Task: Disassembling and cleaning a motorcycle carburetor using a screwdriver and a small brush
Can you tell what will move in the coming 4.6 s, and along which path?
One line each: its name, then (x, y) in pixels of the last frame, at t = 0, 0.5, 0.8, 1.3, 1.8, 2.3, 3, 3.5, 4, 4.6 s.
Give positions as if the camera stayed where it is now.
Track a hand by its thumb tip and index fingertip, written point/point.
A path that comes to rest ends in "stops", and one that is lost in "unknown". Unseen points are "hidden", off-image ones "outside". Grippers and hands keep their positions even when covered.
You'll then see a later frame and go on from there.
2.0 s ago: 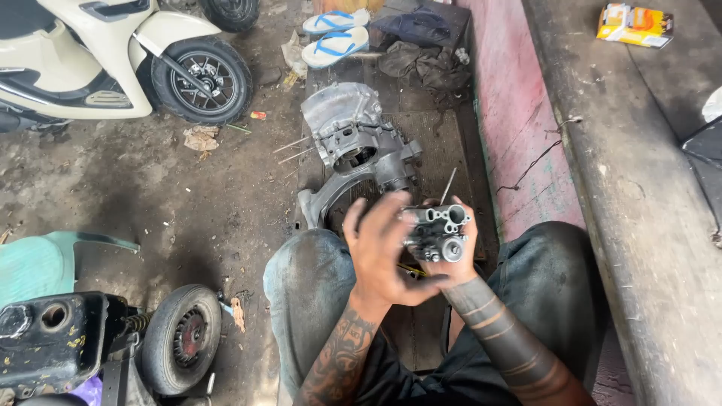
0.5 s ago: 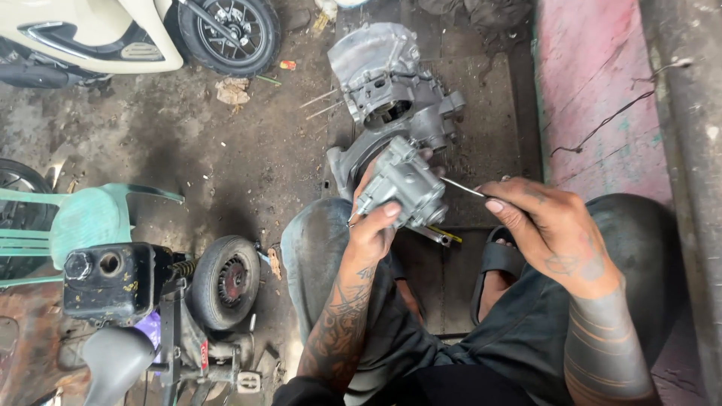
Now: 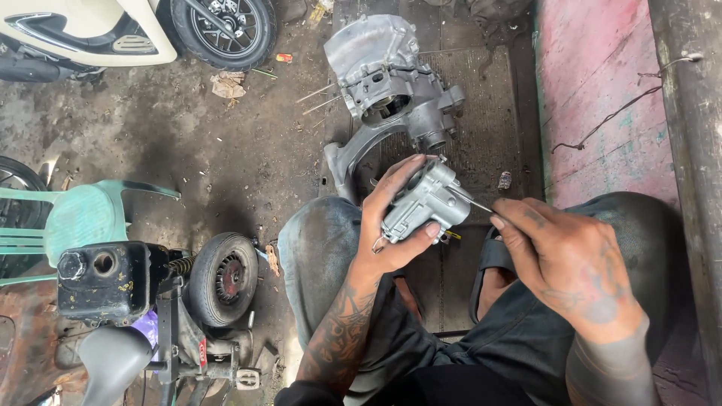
silver metal carburetor: (425, 203) (423, 201) (427, 203) (433, 205) (409, 198) (413, 201) (439, 217) (450, 222) stops
thin flat screwdriver: (487, 209) (483, 207) (486, 206) (491, 204) (495, 210) (531, 185) (508, 185) (521, 190) stops
left hand: (438, 232)/(424, 161) (436, 226)/(419, 157) (440, 229)/(424, 157) (442, 235)/(431, 164) (416, 226)/(399, 155) (387, 224)/(410, 159) (401, 210)/(462, 180) (414, 217)/(472, 188) (424, 223)/(473, 185) (421, 223)/(471, 184)
right hand: (506, 223)/(502, 202) (505, 224)/(497, 196) (508, 225)/(500, 195) (510, 221)/(505, 194) (516, 225)/(511, 204) (546, 202)/(543, 179) (515, 196)/(508, 179) (537, 194)/(527, 182) (544, 201)/(534, 178) (544, 196)/(523, 179)

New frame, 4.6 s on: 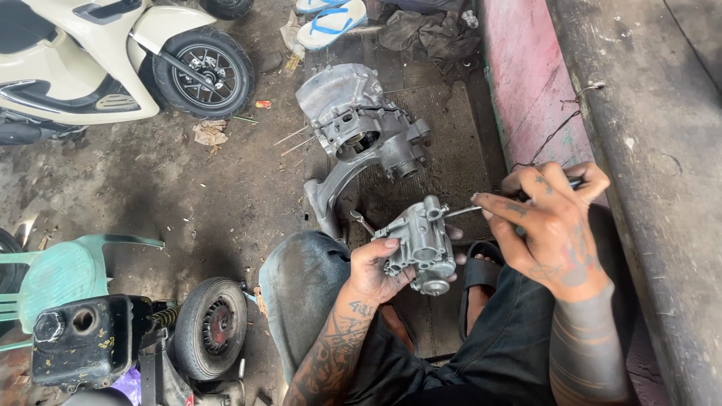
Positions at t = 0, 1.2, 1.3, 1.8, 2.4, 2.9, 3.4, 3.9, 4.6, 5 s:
silver metal carburetor: (421, 244) (417, 228) (417, 227) (418, 228) (400, 218) (402, 221) (400, 217) (405, 217) (416, 225) (418, 223)
thin flat screwdriver: (474, 208) (466, 199) (465, 198) (467, 200) (468, 195) (468, 201) (464, 197) (461, 193) (466, 198) (473, 200)
left hand: (393, 246)/(437, 207) (410, 225)/(411, 194) (407, 226)/(408, 195) (410, 227)/(412, 196) (384, 222)/(386, 195) (382, 219)/(390, 206) (380, 219)/(389, 202) (387, 224)/(389, 194) (410, 232)/(410, 187) (401, 229)/(420, 189)
right hand: (494, 212)/(475, 200) (465, 197)/(481, 196) (463, 197)/(481, 196) (470, 196)/(482, 199) (463, 194)/(485, 195) (466, 199)/(488, 201) (464, 196)/(477, 191) (465, 194)/(482, 194) (468, 197)/(480, 197) (479, 199)/(492, 205)

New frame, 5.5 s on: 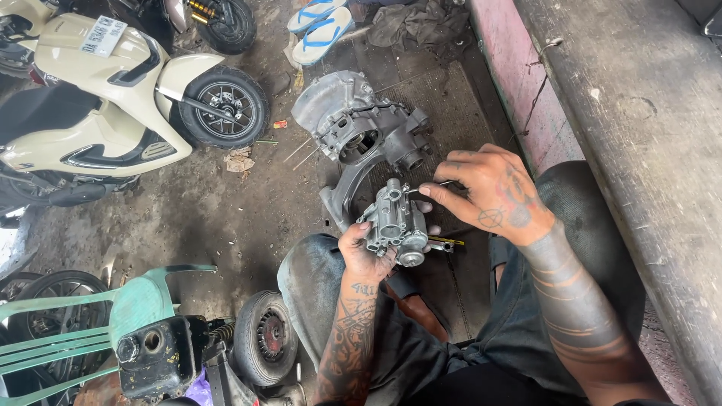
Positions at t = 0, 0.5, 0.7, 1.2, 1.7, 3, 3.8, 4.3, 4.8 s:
silver metal carburetor: (396, 222) (392, 223) (393, 224) (399, 217) (406, 206) stops
thin flat screwdriver: (422, 188) (415, 198) (414, 202) (417, 200) (436, 193) (420, 205) (418, 208) (419, 214) (415, 218)
left hand: (362, 223)/(409, 193) (360, 219)/(404, 192) (361, 218)/(406, 193) (371, 226)/(393, 194) (397, 230)/(401, 201) (427, 232)/(394, 180) (429, 231)/(398, 182) (423, 229)/(395, 180) (422, 227)/(395, 180)
right hand: (423, 185)/(445, 191) (419, 193)/(446, 200) (420, 195)/(442, 199) (426, 196)/(447, 205) (440, 195)/(446, 188) (422, 204)/(427, 205) (423, 209)/(426, 211) (421, 217)/(420, 214) (417, 214)/(418, 214)

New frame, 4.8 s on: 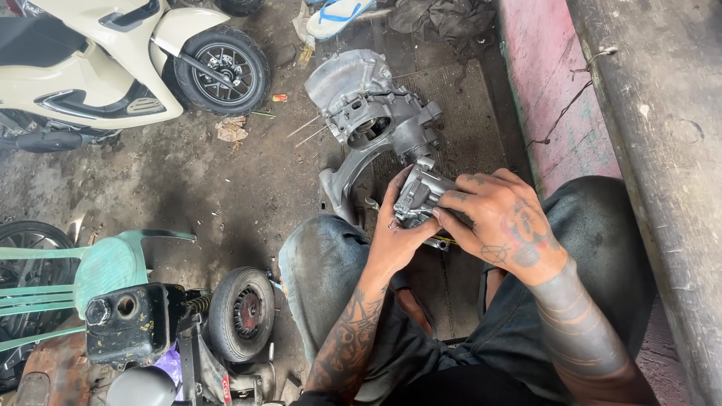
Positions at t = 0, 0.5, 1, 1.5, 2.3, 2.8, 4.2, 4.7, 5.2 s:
thin flat screwdriver: (438, 210) (443, 204) (452, 191) (453, 192) (448, 188) hidden (441, 194) (442, 194) (449, 188)
left hand: (441, 220)/(416, 168) (443, 225)/(418, 168) (447, 227)/(420, 170) (452, 230)/(425, 171) (445, 233)/(421, 177) (430, 219)/(413, 172) (443, 224)/(414, 168) (441, 226)/(413, 171) (435, 225)/(404, 161)
right hand: (441, 207)/(441, 206) (445, 201)/(444, 199) (452, 190)/(458, 195) (458, 190)/(458, 196) (458, 194)/(465, 202) (459, 196)/(461, 193) (445, 191)/(451, 202) (447, 199)/(443, 200) (460, 191)/(465, 196)

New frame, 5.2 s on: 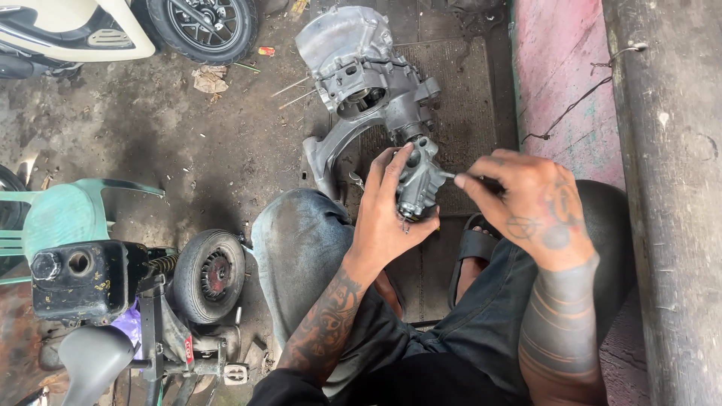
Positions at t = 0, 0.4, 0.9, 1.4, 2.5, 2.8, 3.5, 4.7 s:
silver metal carburetor: (419, 180) (418, 185) (424, 185) (423, 186) (420, 187) (424, 192) (425, 194) (431, 195)
thin flat screwdriver: (456, 176) (448, 187) (451, 196) (453, 188) (478, 171) (466, 178) (461, 178) (470, 181)
left hand: (433, 213)/(410, 141) (428, 212)/(420, 148) (430, 215)/(424, 148) (430, 219)/(425, 151) (429, 208)/(424, 152) (431, 212)/(423, 155) (441, 222)/(413, 150) (446, 234)/(430, 157)
right hand: (467, 180)/(471, 186) (457, 191)/(469, 197) (461, 198)/(475, 212) (462, 192)/(479, 205) (487, 175)/(496, 190) (477, 180)/(486, 200) (473, 181)/(483, 204) (484, 179)/(498, 205)

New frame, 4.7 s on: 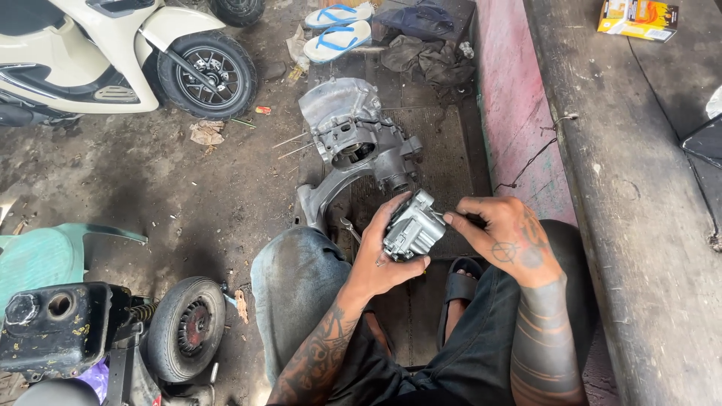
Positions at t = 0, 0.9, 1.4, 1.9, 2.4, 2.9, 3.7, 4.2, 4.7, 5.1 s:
thin flat screwdriver: (447, 214) (457, 215) (457, 221) (454, 219) (446, 218) (442, 211) (438, 203) stops
right hand: (457, 214)/(470, 235) (463, 222)/(471, 223) (466, 228)/(473, 231) (462, 226)/(468, 227) (455, 221)/(469, 238) (440, 212)/(451, 228) (441, 205)/(455, 214) stops

